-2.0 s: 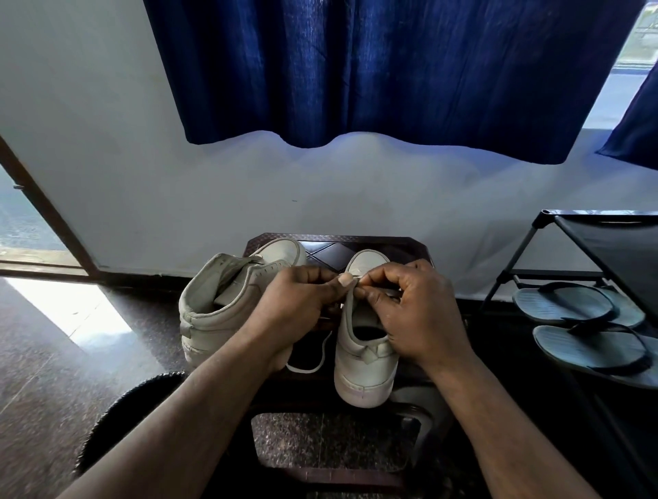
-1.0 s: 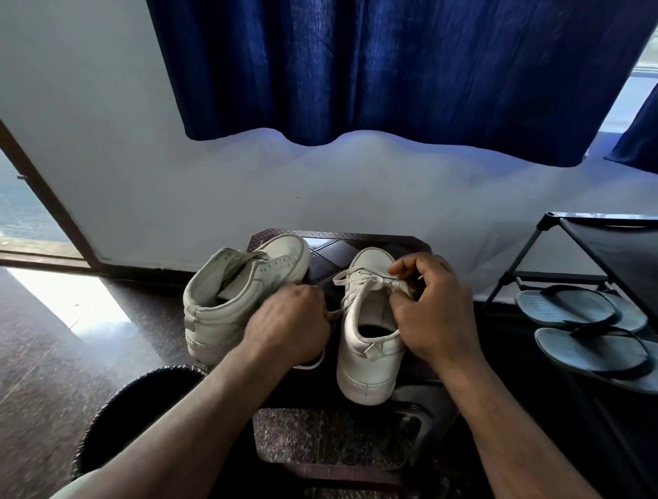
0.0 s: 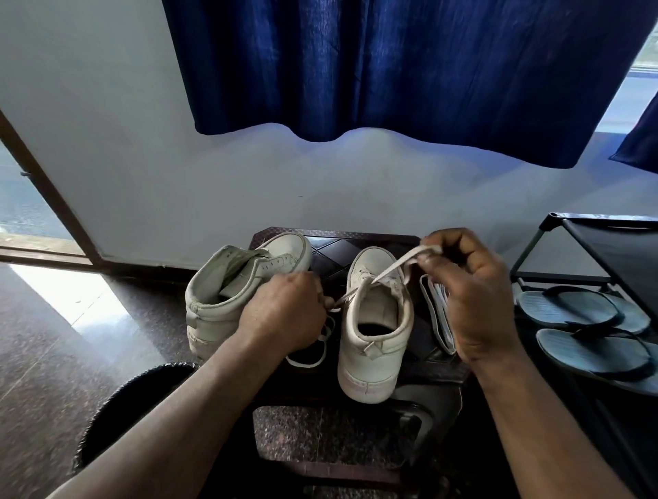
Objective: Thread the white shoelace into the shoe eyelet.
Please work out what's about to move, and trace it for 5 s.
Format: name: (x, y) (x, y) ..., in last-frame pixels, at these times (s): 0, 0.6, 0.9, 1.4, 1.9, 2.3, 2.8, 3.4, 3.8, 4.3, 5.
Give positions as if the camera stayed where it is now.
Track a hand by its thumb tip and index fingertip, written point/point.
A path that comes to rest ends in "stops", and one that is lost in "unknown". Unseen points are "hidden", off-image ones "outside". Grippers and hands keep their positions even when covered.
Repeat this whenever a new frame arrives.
white shoelace: (376, 279) (379, 282) (382, 284) (376, 281) (366, 280) (362, 284) (367, 282) (367, 284) (360, 281) (385, 265) (409, 260)
left hand: (329, 294)/(316, 306) (338, 284)/(341, 293) (333, 280)/(337, 286) (326, 293)/(330, 295) (356, 286)/(364, 272) (340, 288)/(342, 293) (353, 284)/(343, 292) (354, 286)/(353, 289) (352, 239)/(349, 244) (371, 253)/(378, 241) (393, 254)/(386, 274)
right hand: (422, 257)/(424, 250) (404, 260)/(407, 255) (404, 263)/(406, 258) (399, 270)/(400, 261) (383, 284)/(381, 277) (373, 277)/(377, 280) (379, 287)/(383, 278) (395, 289)/(395, 280) (389, 275)/(386, 266) (410, 247)/(407, 249) (482, 242)/(483, 240)

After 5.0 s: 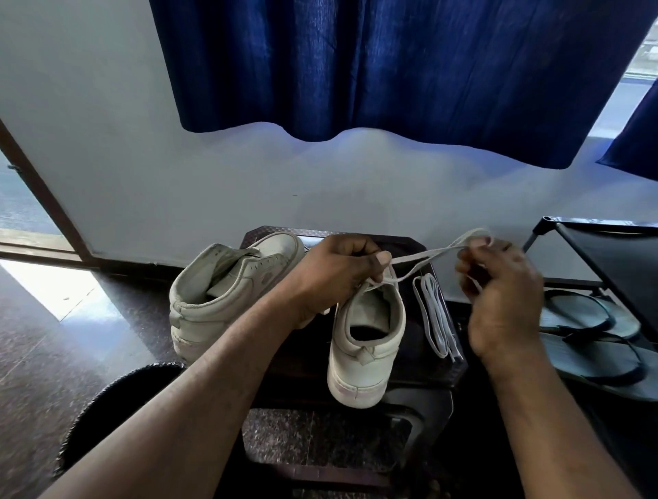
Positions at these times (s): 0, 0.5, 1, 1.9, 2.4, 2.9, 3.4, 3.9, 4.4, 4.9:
white shoelace: (401, 261) (383, 263) (395, 261) (394, 259) (385, 259) (390, 258) (391, 284) (396, 284) stops
left hand: (385, 255)/(377, 276) (375, 250)/(378, 267) (335, 249)/(342, 254) (385, 252)/(387, 254) (376, 238)/(380, 245) (383, 251)/(380, 259) (385, 276)/(384, 281) (388, 278)/(386, 286) (389, 272)/(380, 277) (386, 274)/(381, 282)
right hand: (475, 244)/(476, 242) (397, 255)/(389, 281) (506, 229)/(495, 240) (414, 251)/(405, 269) (403, 256)/(395, 270) (398, 256)/(401, 268) (390, 292)/(398, 294) (403, 297)/(405, 296) (394, 293)/(397, 294) (403, 281)/(396, 286)

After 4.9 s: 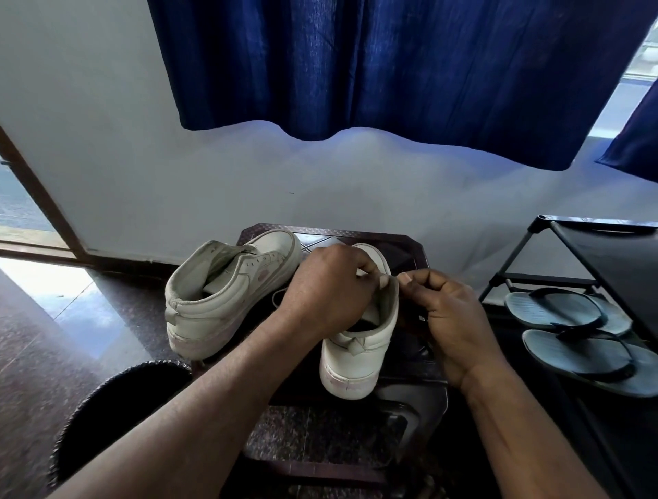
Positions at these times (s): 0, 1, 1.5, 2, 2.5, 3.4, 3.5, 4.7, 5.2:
white shoelace: (392, 278) (402, 281) (393, 279) (392, 277) (390, 276) (387, 274) (387, 275) (378, 276) (373, 276)
left hand: (382, 271)/(377, 279) (382, 274)/(378, 288) (383, 272)/(375, 289) (380, 272)/(374, 285) (381, 271)/(373, 286) (385, 266)/(378, 280) (382, 266)/(375, 280) (370, 262)/(369, 266) (364, 267)/(338, 294)
right hand: (399, 278)/(392, 283) (416, 270)/(412, 283) (396, 280)/(397, 291) (397, 279)/(395, 287) (397, 281)/(394, 286) (392, 277)/(388, 285) (393, 282)/(392, 289) (391, 278)/(395, 291) (391, 268)/(390, 292)

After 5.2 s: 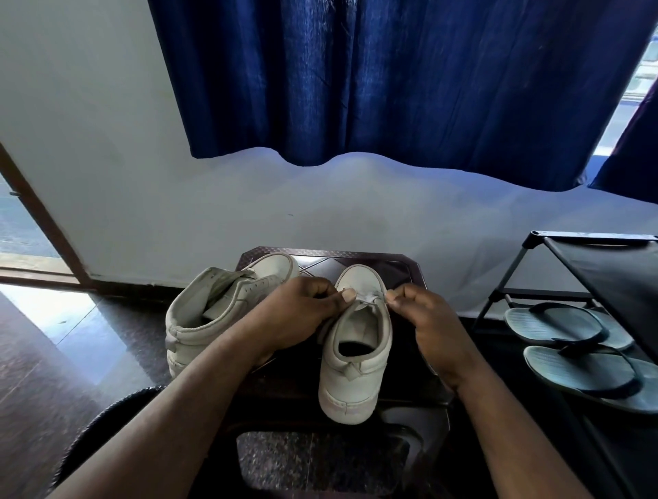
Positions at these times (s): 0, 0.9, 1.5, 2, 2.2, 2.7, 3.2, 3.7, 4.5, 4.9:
left hand: (358, 290)/(335, 317) (359, 317)/(365, 311) (342, 326)/(365, 312) (360, 310)/(361, 307) (362, 311)/(367, 304) (336, 327)/(351, 286) (358, 306)/(346, 300) (351, 292)/(342, 298) (341, 274)/(335, 290) (342, 275)/(339, 296)
right hand: (385, 291)/(385, 314) (373, 308)/(381, 295) (388, 314)/(392, 302) (376, 316)/(370, 299) (359, 321)/(364, 304) (370, 302)/(382, 296) (357, 307)/(370, 303) (362, 291)/(377, 296) (367, 299)/(376, 308) (372, 288)/(380, 305)

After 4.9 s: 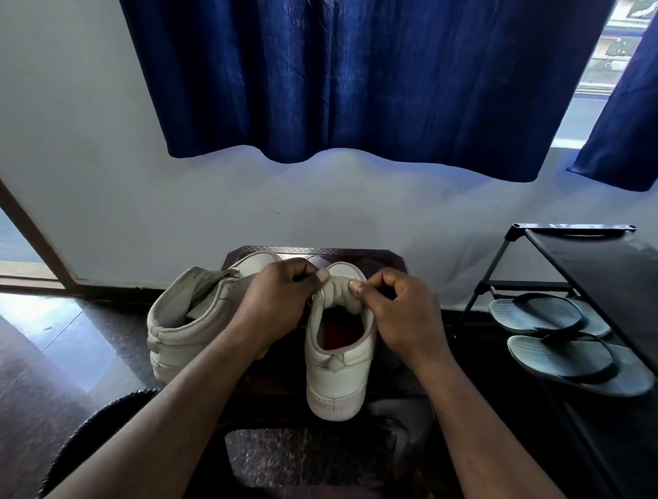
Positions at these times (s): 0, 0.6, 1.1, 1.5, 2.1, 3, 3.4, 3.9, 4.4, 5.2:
white shoelace: hidden hidden (339, 290) (340, 297) (346, 297) (359, 152) outside outside outside outside
left hand: (325, 271)/(321, 291) (330, 270)/(325, 294) (324, 285)/(323, 306) (311, 289)/(307, 315) (319, 289)/(306, 311) (319, 37)/(343, 46) outside outside outside outside
right hand: (354, 282)/(362, 299) (352, 278)/(360, 301) (362, 281)/(362, 305) (377, 291)/(389, 317) (383, 292)/(393, 312) (438, 37)/(417, 56) outside outside outside outside

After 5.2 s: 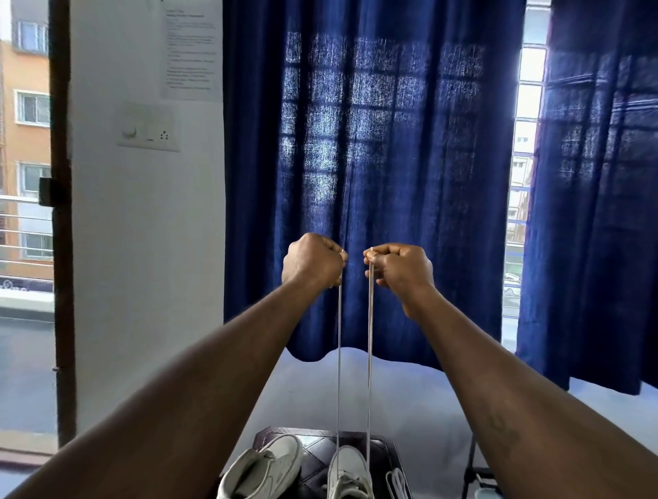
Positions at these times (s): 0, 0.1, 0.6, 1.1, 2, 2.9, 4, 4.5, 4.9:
white shoelace: (355, 350) (355, 351) (353, 350) (352, 351) (359, 339) (354, 346) (377, 394) (359, 434) (352, 444)
left hand: (343, 252)/(344, 259) (344, 252)/(345, 259) (331, 253)/(341, 257) (333, 253)/(342, 258) (368, 288)/(366, 286) (361, 274)/(367, 280) (371, 403)/(378, 410) (356, 408)/(367, 411) (328, 430)/(338, 431)
right hand: (372, 254)/(368, 254) (371, 254)/(367, 254) (370, 254)/(366, 254) (367, 255)/(365, 255) (370, 287)/(373, 285) (342, 324)/(343, 326) (384, 342)/(376, 359) (361, 452)/(356, 449) (356, 445)/(359, 457)

